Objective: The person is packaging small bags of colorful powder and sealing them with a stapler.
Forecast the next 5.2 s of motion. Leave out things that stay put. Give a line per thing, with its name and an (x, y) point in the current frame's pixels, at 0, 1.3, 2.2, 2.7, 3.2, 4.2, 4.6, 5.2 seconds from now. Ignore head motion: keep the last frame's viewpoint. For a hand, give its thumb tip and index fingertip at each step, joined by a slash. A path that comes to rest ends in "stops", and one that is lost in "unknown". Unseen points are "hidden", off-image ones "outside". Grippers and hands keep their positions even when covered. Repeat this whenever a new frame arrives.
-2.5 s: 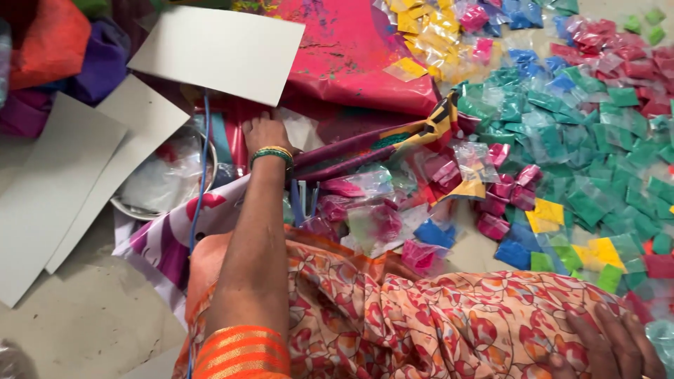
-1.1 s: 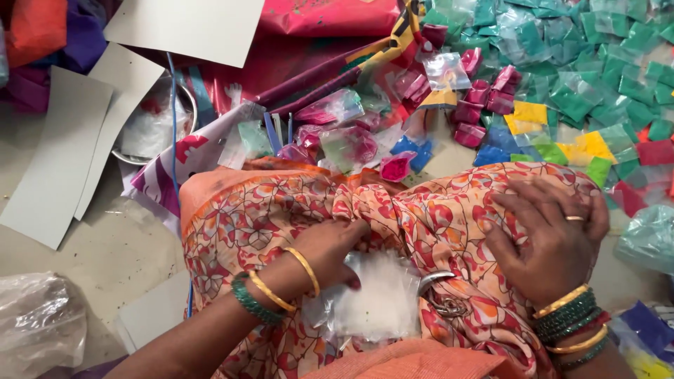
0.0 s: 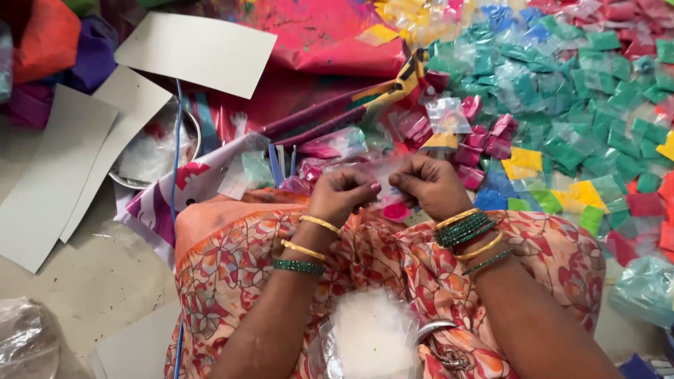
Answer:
small empty clear plastic bag: (379, 181) (344, 272) (336, 258) (306, 279) (345, 279) hidden hidden hidden
cream-white stapler: hidden hidden hidden hidden hidden (604, 354) (610, 346) (620, 335)
left hand: (375, 187)/(373, 188) (334, 280)/(335, 258) (316, 255)/(324, 253) (291, 275)/(294, 253) (345, 283)/(368, 220) (352, 293)/(369, 241) (360, 290)/(375, 235) (369, 274)/(386, 221)
right hand: (395, 177)/(399, 183) (408, 345)/(400, 343) (386, 278)/(382, 276) (395, 278)/(404, 277) (403, 289)/(396, 274) (611, 340)/(648, 357) (586, 330)/(603, 330) (590, 333)/(633, 343)

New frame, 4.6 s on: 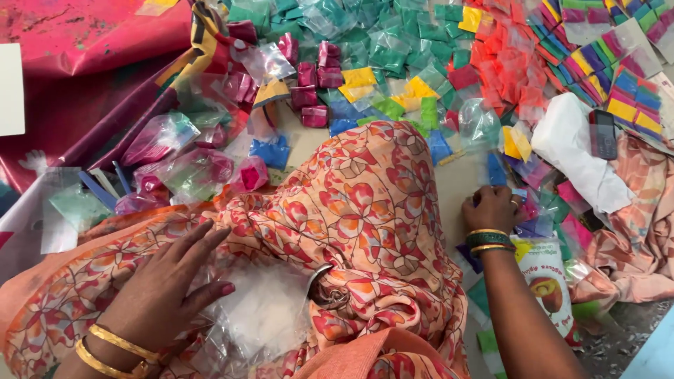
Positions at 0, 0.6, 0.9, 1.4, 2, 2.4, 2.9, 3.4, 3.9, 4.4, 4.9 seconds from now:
cream-white stapler: (486, 207) (490, 194) (488, 183) (491, 188) (392, 219) (379, 225) (357, 227) (336, 249) (337, 255) (311, 234) outside
left hand: (230, 288)/(225, 223) (226, 271)/(222, 205) (250, 260)/(249, 200) (304, 247)/(306, 200) (387, 250)/(376, 202) (383, 254)/(357, 219) (351, 241)/(336, 223) (226, 231)/(269, 210) (269, 296)/(288, 240) (332, 243)/(313, 214) outside
right hand: (466, 203)/(477, 197) (468, 205)/(499, 197) (476, 181)/(493, 182) (521, 186)/(500, 178) (414, 224)/(413, 202) (405, 218)/(390, 208) (383, 248)/(380, 239) (435, 203)/(404, 241) (405, 226)/(389, 244) (401, 232)/(343, 167) (376, 184)/(381, 152)

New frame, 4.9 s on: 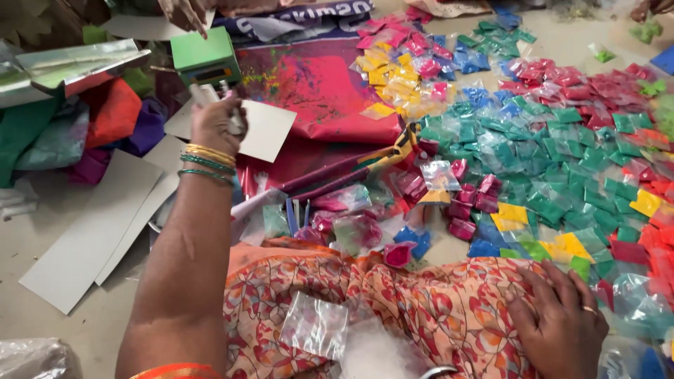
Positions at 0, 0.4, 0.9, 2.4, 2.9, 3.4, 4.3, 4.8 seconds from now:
cream-white stapler: (216, 103) (220, 135) (236, 161) hidden hidden hidden hidden hidden
blue stapler: (297, 215) (297, 215) (297, 215) (307, 208) (345, 188) (439, 246) (396, 244) (438, 247)
left hand: (234, 94)/(223, 99) (192, 108)/(220, 119) (229, 147)/(241, 155) (310, 219)/(283, 194) (346, 198)/(341, 177) (447, 249)/(440, 237) (365, 225)/(373, 219) (409, 253)/(417, 242)
right hand: (512, 298)/(524, 272) (517, 294)/(529, 275) (525, 315)/(531, 301) (527, 293)/(534, 272) (511, 273)/(512, 259) (462, 257)/(462, 245) (499, 229)/(467, 239) (497, 231)/(477, 230)

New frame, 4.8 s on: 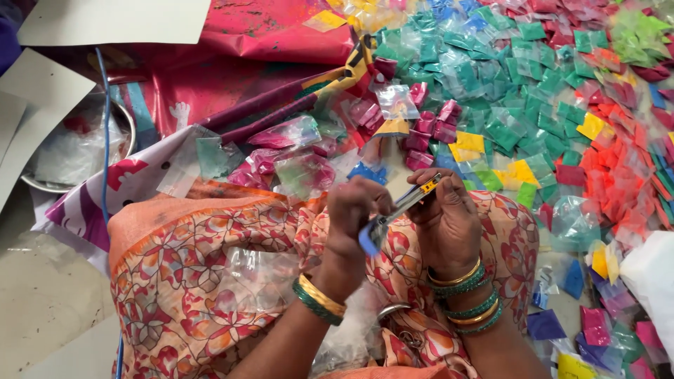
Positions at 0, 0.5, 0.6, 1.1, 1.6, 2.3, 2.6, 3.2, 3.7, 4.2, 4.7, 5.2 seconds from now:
blue stapler: (392, 214) (388, 209) (386, 210) (371, 213) (364, 234) (375, 247) (373, 250) (373, 250) (373, 249) (364, 247) (367, 244) (377, 242)
left hand: (357, 226)/(364, 205) (390, 209)/(390, 207) (387, 208)/(388, 207) (371, 210)/(380, 205) (370, 214)/(381, 206) (382, 233)/(396, 218) (382, 235)/(395, 218) (381, 233)/(395, 218) (381, 233)/(395, 219) (374, 230)/(390, 219) (377, 227)/(392, 217) (385, 225)/(398, 217)
right hand: (451, 180)/(428, 178) (413, 192)/(397, 191) (410, 192)/(395, 189) (397, 190)/(384, 186) (391, 188)/(377, 184) (578, 282)/(575, 292) (549, 275)/(546, 281) (543, 269)/(547, 265) (538, 277)/(545, 275) (555, 297)/(562, 289) (508, 301)/(519, 291) (508, 294)/(518, 285)

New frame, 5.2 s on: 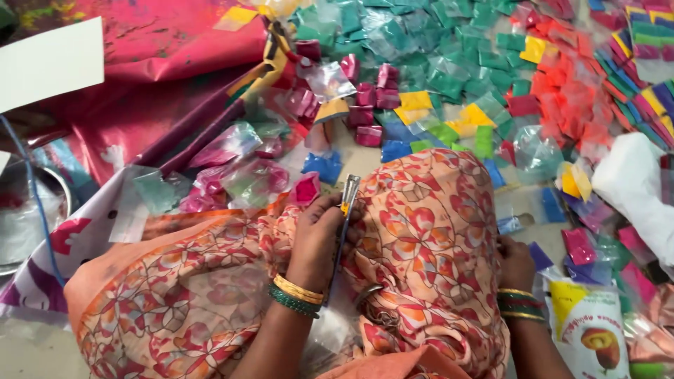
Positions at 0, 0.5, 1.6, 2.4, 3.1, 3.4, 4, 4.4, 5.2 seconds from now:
blue stapler: (342, 226) (344, 213) (350, 212) (349, 215) (350, 206) (350, 207) (352, 208) (351, 208) (347, 217)
strip of metal staples: hidden hidden (348, 188) (345, 200) (344, 183) (339, 188) (345, 196) (338, 198) (334, 206)
left hand: (341, 209)/(353, 198) (346, 207)/(358, 195) (351, 209)/(365, 198) (351, 210)/(363, 203) (352, 208)/(363, 200) (349, 208)/(359, 194) (349, 212)/(357, 198) (349, 212)/(358, 197) (350, 221)/(355, 204)
right hand: (490, 245)/(498, 235) (505, 262)/(506, 256) (353, 199)/(342, 191) (352, 208)/(342, 202) (351, 197)/(334, 183) (356, 196)/(345, 192) (368, 194)/(348, 193) (359, 197)/(342, 195) (347, 207)/(341, 204)

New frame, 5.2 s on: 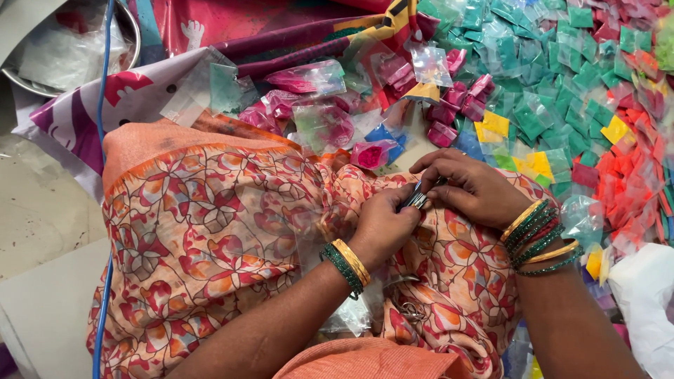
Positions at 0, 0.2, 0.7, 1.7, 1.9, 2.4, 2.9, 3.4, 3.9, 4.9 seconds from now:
blue stapler: (413, 203) (413, 203) (409, 199) (406, 201) (407, 200) (399, 219) (394, 223) (391, 228) stops
left hand: (417, 209)/(425, 195) (417, 209)/(424, 193) (412, 204)/(425, 190) (414, 206)/(413, 180) (414, 205)/(414, 181) (413, 206)/(424, 188) stops
right hand: (432, 196)/(428, 190) (431, 195)/(428, 191) (428, 186)/(434, 164) (418, 196)/(429, 180) (419, 198)/(430, 183) (439, 185)/(433, 173) (430, 194)/(425, 184) (427, 195)/(422, 184) stops

